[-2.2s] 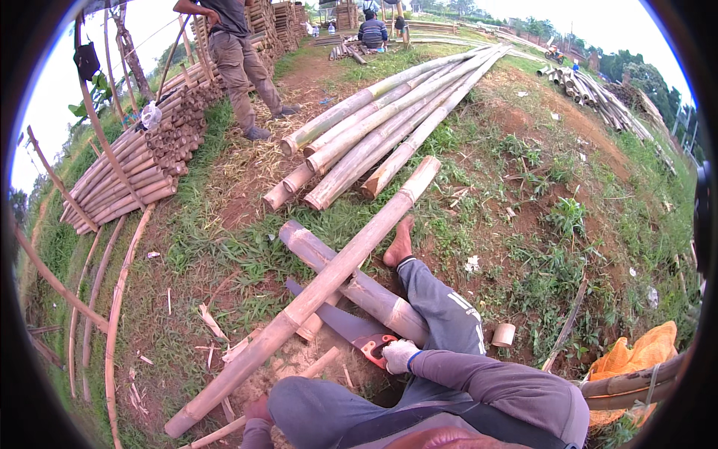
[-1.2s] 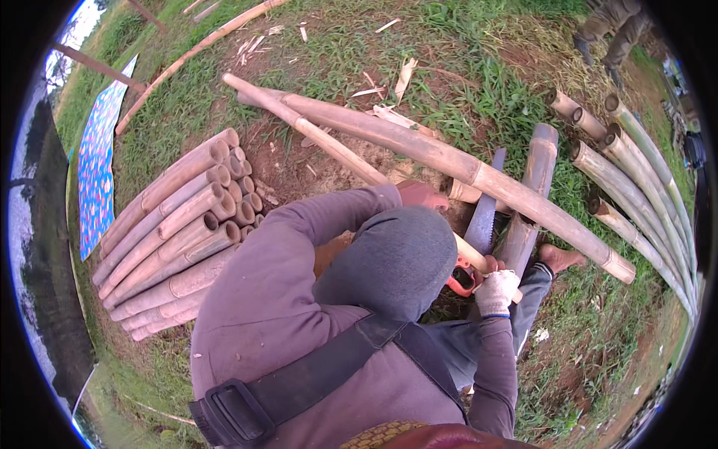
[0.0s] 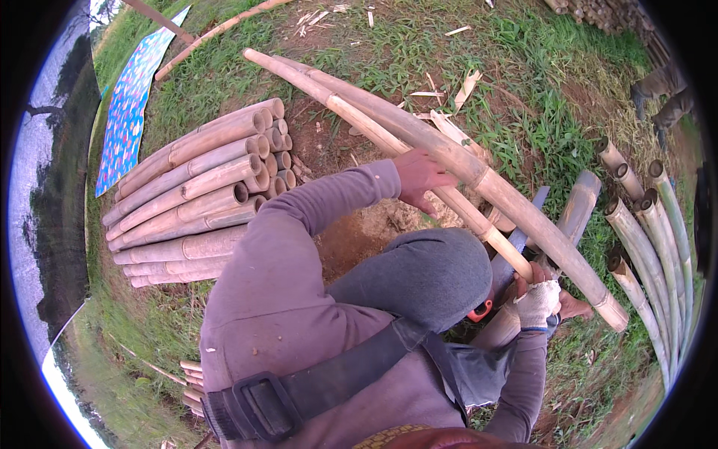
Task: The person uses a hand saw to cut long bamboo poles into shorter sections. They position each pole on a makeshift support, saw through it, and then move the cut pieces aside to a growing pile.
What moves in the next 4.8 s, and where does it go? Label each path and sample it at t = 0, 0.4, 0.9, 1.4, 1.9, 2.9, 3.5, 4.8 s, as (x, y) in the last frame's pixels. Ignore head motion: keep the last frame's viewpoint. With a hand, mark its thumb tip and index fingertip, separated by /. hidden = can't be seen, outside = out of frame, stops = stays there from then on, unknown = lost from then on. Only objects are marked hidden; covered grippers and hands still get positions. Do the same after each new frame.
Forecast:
hand saw with orange handle: (508, 256) (508, 256) (508, 256) (508, 256) (491, 250) (548, 358) (560, 298) (571, 280)
long thick bamboo pole: (468, 167) (477, 179) (477, 179) (477, 179) (504, 211) (501, 199) (501, 203) (508, 204)
thin bamboo measuring stick: (398, 149) (417, 144) (421, 144) (459, 163) (477, 176) (469, 167) stops
left hand: (434, 212)/(453, 181) (452, 198)/(468, 176) (458, 193)/(470, 170) (486, 209)/(510, 178) (502, 224)/(535, 203) (503, 219)/(534, 202) (499, 216)/(532, 198) (506, 219)/(532, 205)
right hand: (517, 277)/(531, 263) (532, 268)/(545, 255) (538, 259)/(551, 244) (540, 238)/(552, 226) (458, 307)/(465, 299) (520, 413)/(519, 411) (544, 343)/(556, 338) (557, 322)/(566, 317)

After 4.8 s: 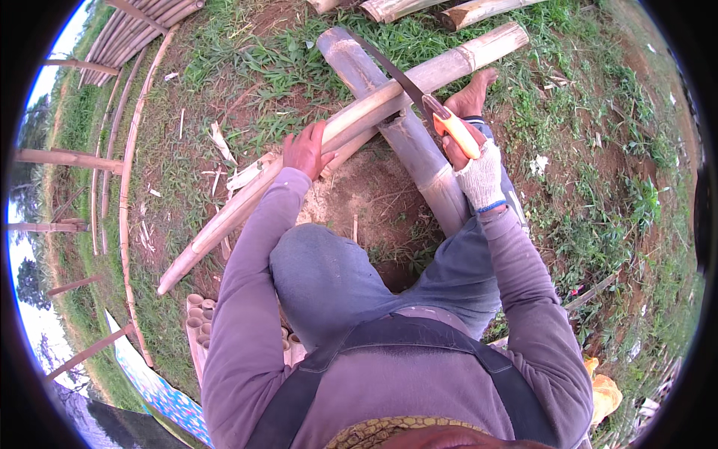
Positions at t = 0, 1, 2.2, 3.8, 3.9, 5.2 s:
hand saw with orange handle: (418, 99) (426, 87) (382, 119) (373, 106) (368, 101) (413, 170)
long thick bamboo pole: (337, 134) (303, 156) stops
thin bamboo measuring stick: (280, 166) (292, 242) stops
left hand: (331, 155)/(323, 123) (321, 165)/(310, 129) (306, 179)/(292, 149) (307, 181)/(295, 149) (306, 180)/(294, 148) (301, 178)/(289, 149)
right hand: (448, 141)/(452, 124) (453, 141)/(454, 130) (399, 168)/(410, 145) (391, 143)/(396, 126) (394, 151)/(399, 133) (436, 233)/(442, 205)

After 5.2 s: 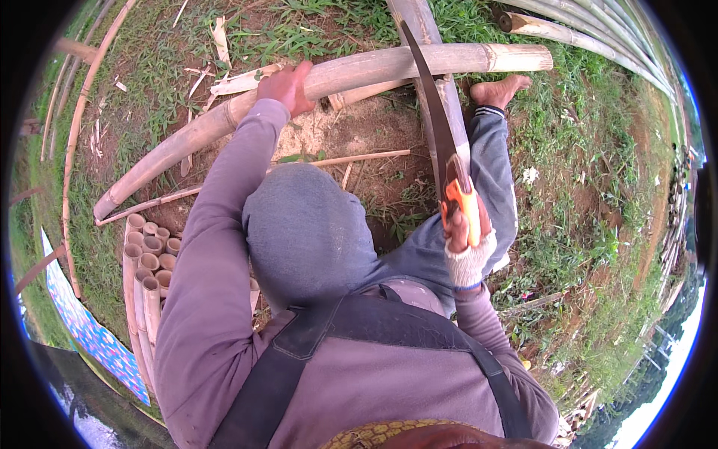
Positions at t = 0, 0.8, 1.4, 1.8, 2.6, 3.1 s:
hand saw with orange handle: (442, 137) (433, 83) (432, 59) (445, 135) (427, 71) (427, 64)
long thick bamboo pole: (312, 82) (320, 81) (326, 78) (320, 81) stops
right hand: (459, 206)/(468, 182) (449, 145)/(459, 126) (447, 109)/(454, 98) (458, 204)/(467, 181) (435, 108)/(444, 97) (439, 112)/(451, 107)

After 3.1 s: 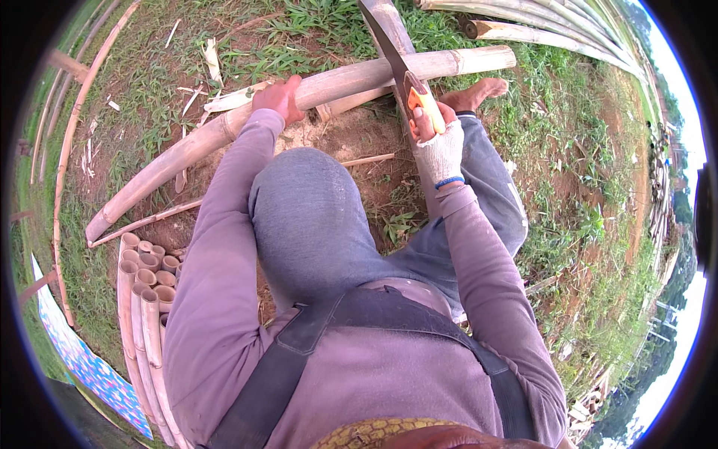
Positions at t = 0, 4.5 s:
right hand: (416, 110)/(425, 105) (444, 21)/(443, 4)

